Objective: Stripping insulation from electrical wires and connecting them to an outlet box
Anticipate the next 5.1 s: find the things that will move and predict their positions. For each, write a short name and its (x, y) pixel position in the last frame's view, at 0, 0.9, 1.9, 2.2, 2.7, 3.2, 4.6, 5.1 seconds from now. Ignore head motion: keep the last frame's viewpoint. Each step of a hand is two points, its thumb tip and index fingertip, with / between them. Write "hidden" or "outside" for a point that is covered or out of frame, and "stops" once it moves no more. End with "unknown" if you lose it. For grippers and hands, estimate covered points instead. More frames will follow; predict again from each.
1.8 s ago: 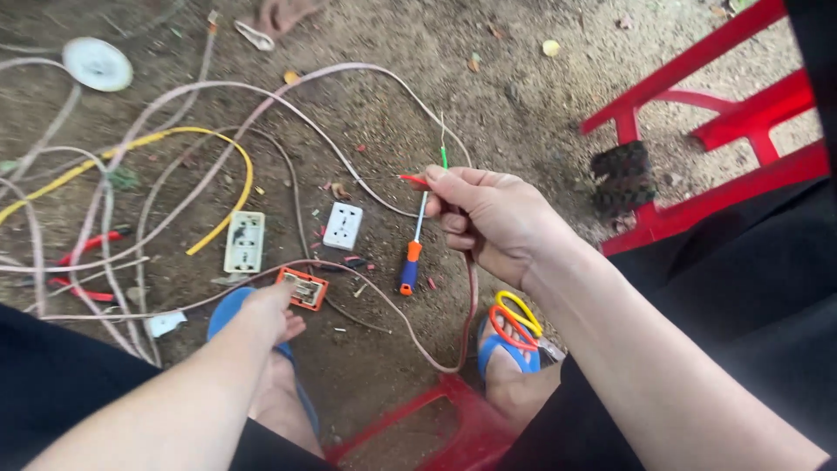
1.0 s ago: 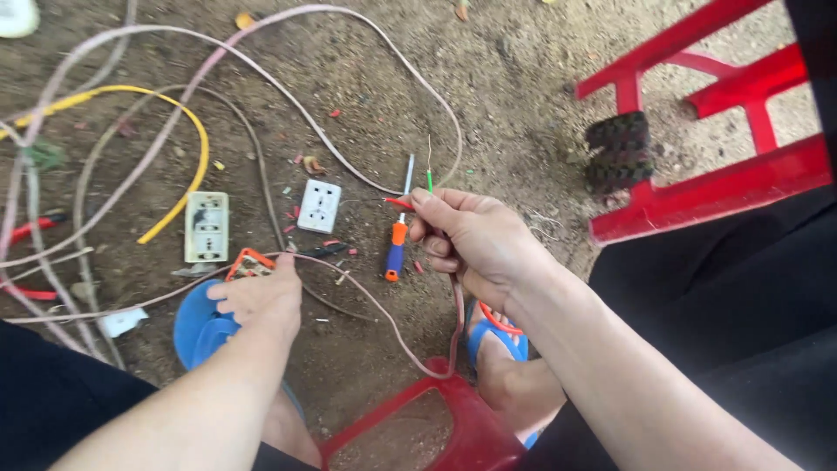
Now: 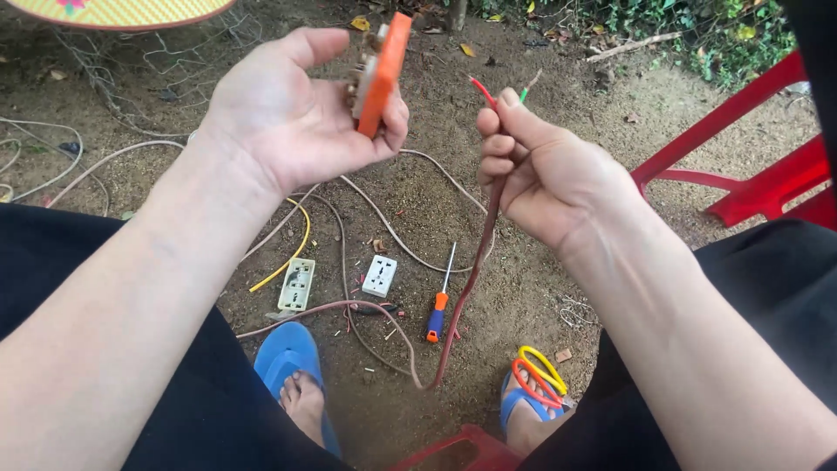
orange outlet box: (379, 75) (392, 79) (398, 113) (411, 122) (442, 130) (455, 128) (468, 136) (472, 135)
pink cable with red and green wires: (484, 242) (497, 270) (489, 268) (489, 268) (486, 269) (477, 262) stops
left hand: (341, 39)/(400, 61) (378, 60)/(425, 100) (391, 87)/(412, 119) (400, 87)/(418, 124) (408, 108)/(442, 92) (430, 126)/(453, 119) (318, 54)/(332, 68) (397, 113)/(412, 156)
right hand: (512, 91)/(497, 108) (430, 155)/(415, 175) (422, 149)/(407, 177) (425, 153)/(408, 175) (452, 166)/(440, 167) (501, 146)/(462, 156) (499, 143)/(473, 151) (503, 146)/(478, 156)

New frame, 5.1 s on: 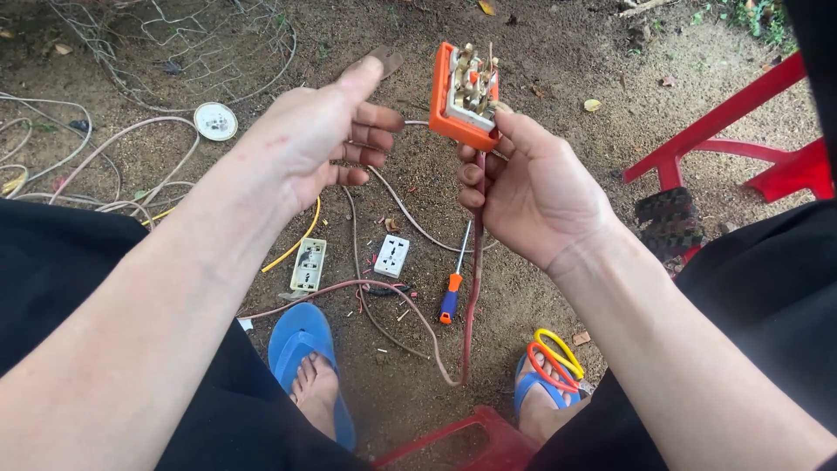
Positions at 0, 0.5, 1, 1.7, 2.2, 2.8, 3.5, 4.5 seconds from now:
orange outlet box: (466, 96) (459, 111) (455, 117) (440, 114) (460, 109) (444, 129) (444, 150) (470, 88)
pink cable with red and green wires: (479, 242) (481, 245) (483, 248) (482, 247) (473, 245) (485, 265) (489, 274) (470, 234)
left hand: (374, 71)/(397, 124) (398, 114)/(404, 111) (402, 104)/(408, 101) (341, 45)/(352, 50) (407, 93)/(405, 116) (403, 131)/(391, 171) (388, 155)/(392, 154) (415, 95)/(425, 93)
right hand: (502, 107)/(473, 120) (497, 113)/(471, 130) (496, 123)/(468, 135) (488, 130)/(467, 142) (494, 107)/(468, 128) (476, 123)/(463, 156) (472, 138)/(461, 171) (511, 85)/(471, 110)

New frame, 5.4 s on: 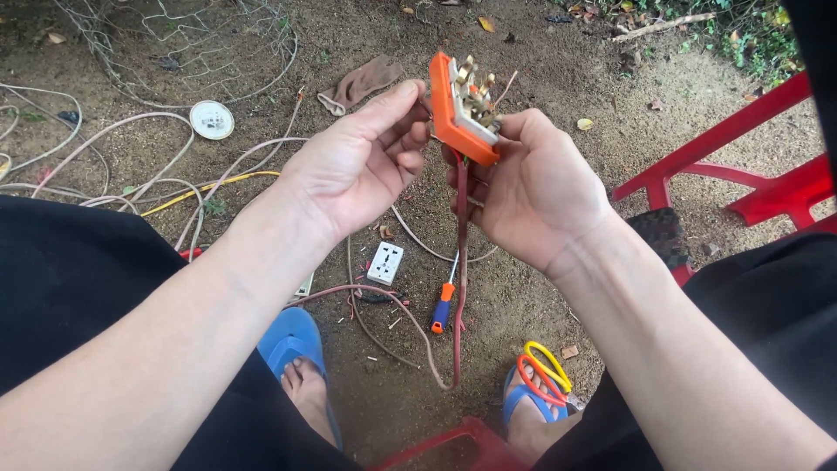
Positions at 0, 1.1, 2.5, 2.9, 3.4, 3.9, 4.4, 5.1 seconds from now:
orange outlet box: (463, 110) (458, 111) (463, 135) (480, 135) (459, 161) stops
pink cable with red and green wires: (462, 235) (466, 240) (460, 258) (454, 256) (428, 271) (432, 273) (437, 275) (447, 270)
left hand: (407, 89)/(422, 93) (416, 105)/(418, 93) (438, 120)/(439, 108) (435, 124)/(439, 121) (427, 159)/(439, 158) (427, 160)/(438, 160) (433, 158)/(439, 155) (442, 156)/(441, 153)
right hand: (508, 117)/(455, 126) (495, 125)/(463, 129) (507, 91)/(452, 141) (511, 122)/(472, 130) (482, 139)/(445, 155) (481, 138)/(436, 157) (478, 139)/(441, 160) (476, 139)/(459, 152)

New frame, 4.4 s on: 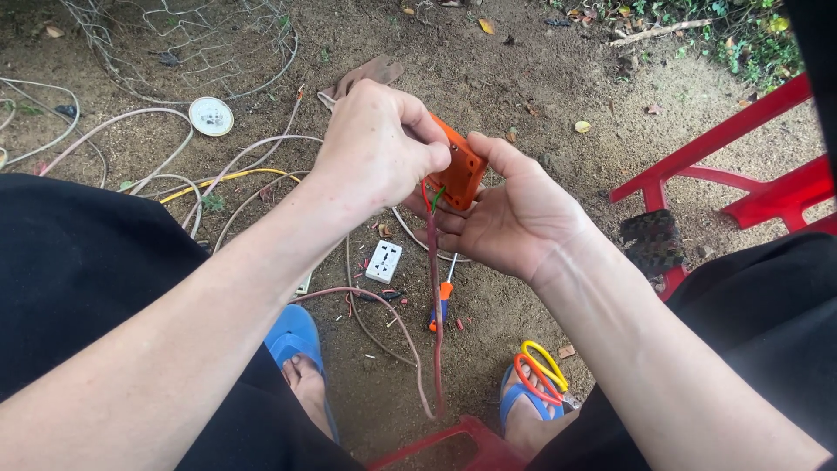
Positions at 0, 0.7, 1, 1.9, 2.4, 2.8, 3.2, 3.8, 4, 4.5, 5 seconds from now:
pink cable with red and green wires: (434, 275) (445, 270) (428, 277) (425, 285) (453, 270) (489, 300) (494, 304) (500, 317) (503, 321) (483, 327) (494, 307)
left hand: (432, 158)/(439, 155) (441, 156)/(441, 153) (441, 157)/(441, 157) (440, 169)/(443, 169) (447, 152)/(446, 152) (444, 150)/(439, 162) (455, 166)/(429, 145) (450, 171)/(449, 157) (451, 170)/(445, 157) (435, 164)/(431, 169) (442, 153)/(444, 158)
right hand: (478, 140)/(440, 160) (476, 139)/(459, 152) (483, 141)/(434, 156) (475, 154)/(445, 175) (464, 151)/(473, 168) (426, 185)/(485, 158) (434, 189)/(492, 156) (443, 191)/(494, 154) (442, 193)/(494, 154) (436, 204)/(485, 157) (436, 194)/(488, 157)

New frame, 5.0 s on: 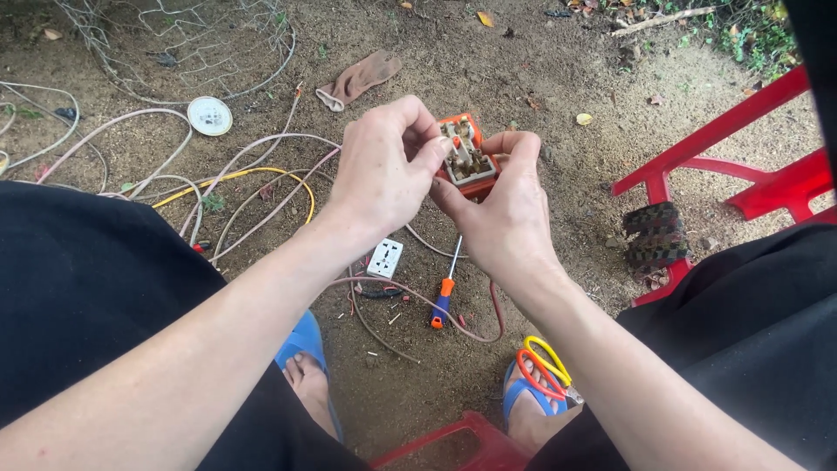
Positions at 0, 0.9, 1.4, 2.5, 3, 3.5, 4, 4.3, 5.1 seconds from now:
orange outlet box: (466, 154) (437, 172) (429, 160) (444, 180) (452, 177) (460, 147) (459, 158) (454, 164) (429, 132)
pink cable with red and green wires: (494, 301) (468, 271) (468, 255) (479, 270) (472, 275) (469, 243) (467, 252) (472, 249) (450, 241)
left hand: (441, 146)/(442, 151) (422, 141)/(422, 144) (403, 125)/(404, 138) (425, 146)/(419, 152) (428, 141)/(419, 146) (434, 127)/(432, 118) (418, 154)/(427, 147) (415, 160)/(418, 151) (396, 128)/(397, 121)
right hand: (435, 188)/(488, 151) (446, 160)/(448, 166) (446, 152)/(446, 142) (455, 176)/(457, 184) (449, 184)/(453, 187) (515, 119)/(490, 124) (487, 135)/(489, 138) (493, 138)/(495, 133) (471, 128)/(465, 136)

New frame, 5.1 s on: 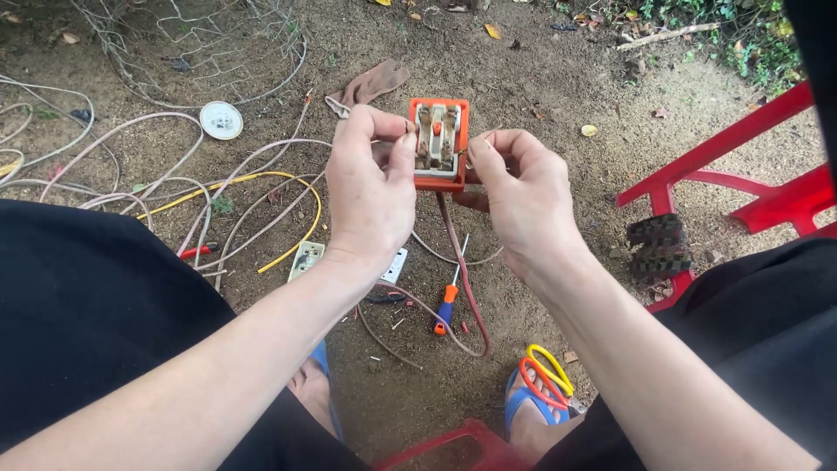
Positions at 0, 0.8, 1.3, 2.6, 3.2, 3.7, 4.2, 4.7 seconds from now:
orange outlet box: (437, 143) (445, 127) (446, 143) (465, 171) (463, 167) (459, 169) (468, 150) (471, 142)
pink cable with red and green wires: (456, 249) (450, 245) (449, 248) (476, 258) (477, 255) (477, 261) (482, 247) (486, 242)
left hand: (405, 139)/(406, 132) (417, 131)/(418, 122) (422, 141)/(421, 130) (436, 155)/(442, 149) (429, 148)/(428, 149) (422, 144)/(425, 144) (426, 124)/(427, 124) (453, 132)/(444, 135)
right hand: (477, 139)/(472, 147) (478, 139)/(471, 139) (481, 143)/(475, 150) (503, 140)/(492, 144) (503, 138)/(496, 144) (488, 147)/(487, 148) (506, 133)/(506, 130) (515, 129)/(514, 122)

